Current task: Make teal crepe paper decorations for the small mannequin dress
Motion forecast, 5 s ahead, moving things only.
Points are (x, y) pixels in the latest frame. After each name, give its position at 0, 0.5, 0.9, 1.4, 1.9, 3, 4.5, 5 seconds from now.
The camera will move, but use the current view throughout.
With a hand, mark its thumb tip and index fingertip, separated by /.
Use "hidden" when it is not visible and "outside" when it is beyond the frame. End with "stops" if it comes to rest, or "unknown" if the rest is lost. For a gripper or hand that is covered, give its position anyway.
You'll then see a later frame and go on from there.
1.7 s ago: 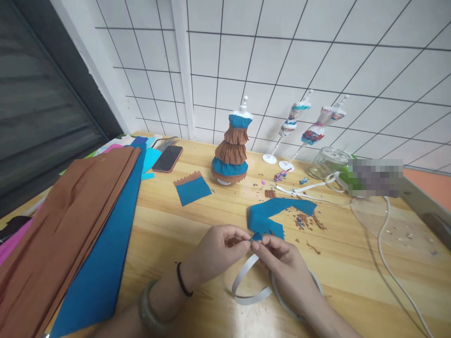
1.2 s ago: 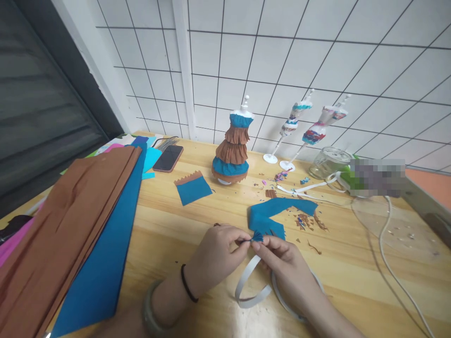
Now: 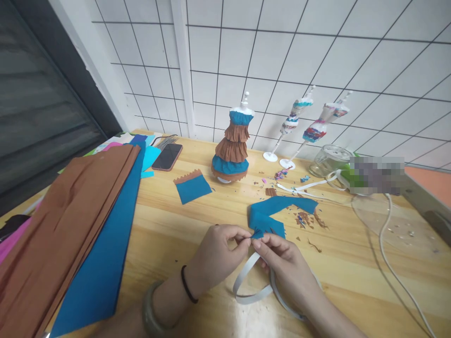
white tape backing strip: (237, 297) (237, 297) (236, 298) (234, 297) (231, 289) (232, 290) (239, 290) (245, 294)
left hand: (248, 240)/(255, 246) (247, 239)/(257, 245) (249, 239)/(254, 250) (249, 235)/(249, 247) (247, 236)/(246, 245) (245, 238)/(248, 248) (243, 240)/(249, 238) (247, 242)/(251, 244)

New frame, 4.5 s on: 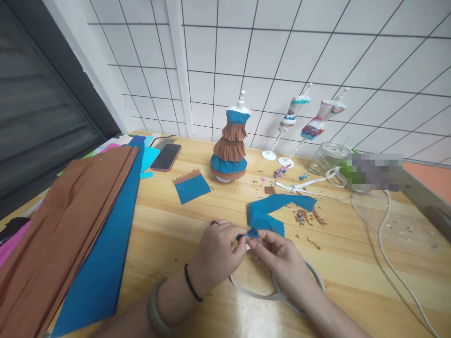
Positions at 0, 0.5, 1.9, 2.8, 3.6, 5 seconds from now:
small teal crepe paper bow: (249, 235) (252, 235) (251, 240) (251, 238) (250, 247) (249, 243)
white tape backing strip: (238, 288) (244, 291) (243, 294) (242, 295) (238, 300) (237, 298)
left hand: (242, 238)/(248, 236) (246, 241)/(250, 242) (248, 236)/(250, 234) (252, 243)/(249, 248) (249, 249)/(249, 259) (246, 251)/(254, 247)
right hand: (250, 240)/(249, 244) (251, 239)/(251, 246) (251, 242)/(254, 248) (251, 242)/(253, 246) (251, 253)/(247, 242) (251, 244)/(252, 237)

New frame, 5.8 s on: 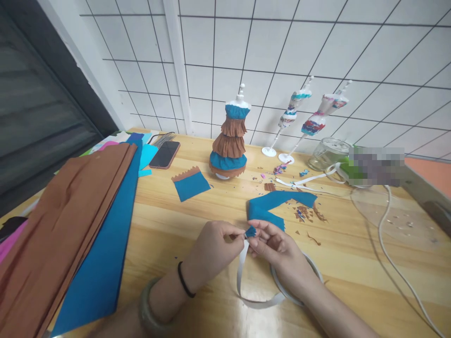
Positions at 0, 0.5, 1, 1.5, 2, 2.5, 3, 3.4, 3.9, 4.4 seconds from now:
small teal crepe paper bow: (249, 234) (251, 234) (249, 232) (246, 230) (243, 226) (241, 228) (244, 233) (241, 231) stops
white tape backing strip: (241, 297) (241, 288) (241, 286) (238, 285) (239, 298) (231, 281) (231, 285) (226, 293) (228, 296) (230, 295)
left hand: (243, 237)/(251, 249) (242, 239)/(250, 249) (241, 236)/(243, 249) (239, 235)/(240, 250) (237, 230)/(240, 243) (244, 229)/(245, 237) (242, 233)/(241, 246) (244, 232)/(244, 241) (243, 230)/(238, 236) (242, 228)/(238, 236)
right hand: (251, 239)/(250, 225) (251, 237)/(251, 223) (249, 239)/(251, 224) (251, 242)/(244, 244) (250, 249)/(243, 253) (249, 257)/(244, 263) (251, 245)/(244, 244) (250, 251)/(241, 251) (279, 231)/(282, 220) (283, 210)/(283, 203)

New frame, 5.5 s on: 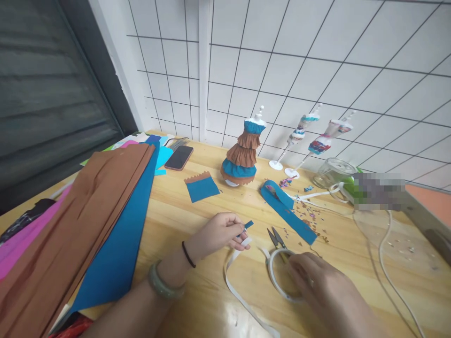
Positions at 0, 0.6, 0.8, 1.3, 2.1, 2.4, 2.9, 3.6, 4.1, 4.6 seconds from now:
small teal crepe paper bow: (247, 225) (248, 227) (248, 229) (248, 228) (248, 225) (249, 226) (251, 229) (253, 238) (253, 241) (251, 237)
white tape roll: (290, 275) (290, 282) (285, 295) (277, 288) stops
yellow-handled thread snips: (280, 245) (280, 245) (280, 245) (278, 263) (280, 241) (275, 240) (272, 238) (271, 241) (270, 242) (265, 245)
left hand: (250, 225)/(245, 233) (252, 227)/(244, 234) (252, 229)/(244, 236) (251, 228)/(243, 236) (248, 224)/(245, 234) (248, 225)/(246, 234) (249, 228)/(248, 238) (249, 236)/(248, 245) (250, 239)/(248, 248) (249, 235)/(246, 244)
right hand: (291, 268)/(287, 271) (295, 263)/(290, 260) (292, 263)/(295, 282) (277, 250)/(284, 266) (284, 239)/(283, 247) (277, 243)/(272, 244) (271, 241)/(271, 252) (269, 243)/(281, 260) (266, 244)/(276, 260) (266, 250)/(269, 258)

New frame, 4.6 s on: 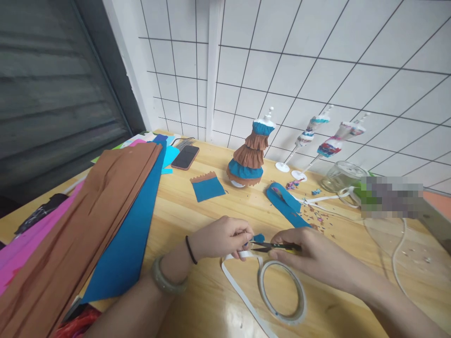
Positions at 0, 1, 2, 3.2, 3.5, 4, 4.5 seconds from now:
small teal crepe paper bow: (257, 238) (252, 208) (240, 199) (255, 217) (257, 219) stops
white tape backing strip: (240, 293) (235, 299) (248, 278) stops
yellow-handled thread snips: (274, 247) (274, 248) (303, 256) (262, 208) stops
left hand: (256, 236)/(252, 245) (253, 240)/(251, 207) (240, 216)/(240, 200) (251, 222)/(258, 218) (251, 226)/(259, 229) (250, 229)/(257, 227) (250, 231)/(257, 225)
right hand: (273, 252)/(275, 261) (271, 255)/(268, 244) (301, 264)/(294, 255) (267, 221)/(268, 222) (258, 225)/(260, 212) (258, 223)/(258, 216) (259, 223)/(257, 215)

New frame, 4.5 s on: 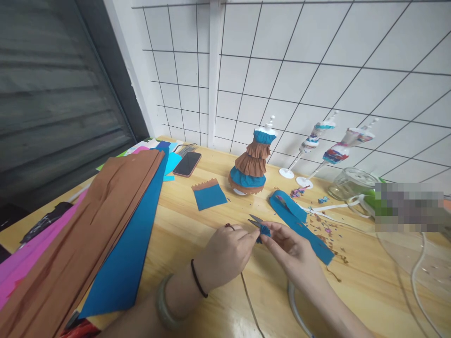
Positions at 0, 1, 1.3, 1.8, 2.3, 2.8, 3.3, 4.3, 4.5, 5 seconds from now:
small teal crepe paper bow: (262, 233) (262, 245) (261, 248) (259, 243) (259, 247) (257, 244) (255, 241) (256, 237) (256, 239) (259, 246)
left hand: (252, 244)/(260, 237) (251, 243)/(266, 247) (251, 243)/(264, 249) (247, 240)/(262, 241) (254, 242)/(260, 228) (255, 248)/(259, 225) (257, 245)/(258, 220) (254, 234)/(250, 212) (259, 246)/(254, 214) (259, 246)/(252, 214)
right hand: (262, 236)/(260, 227) (262, 245)/(259, 238) (263, 247)/(262, 248) (265, 246)/(261, 247) (263, 249)/(262, 250) (263, 244)/(259, 231) (262, 244)/(258, 235) (263, 239)/(261, 230) (259, 242)/(253, 236) (260, 240)/(258, 245)

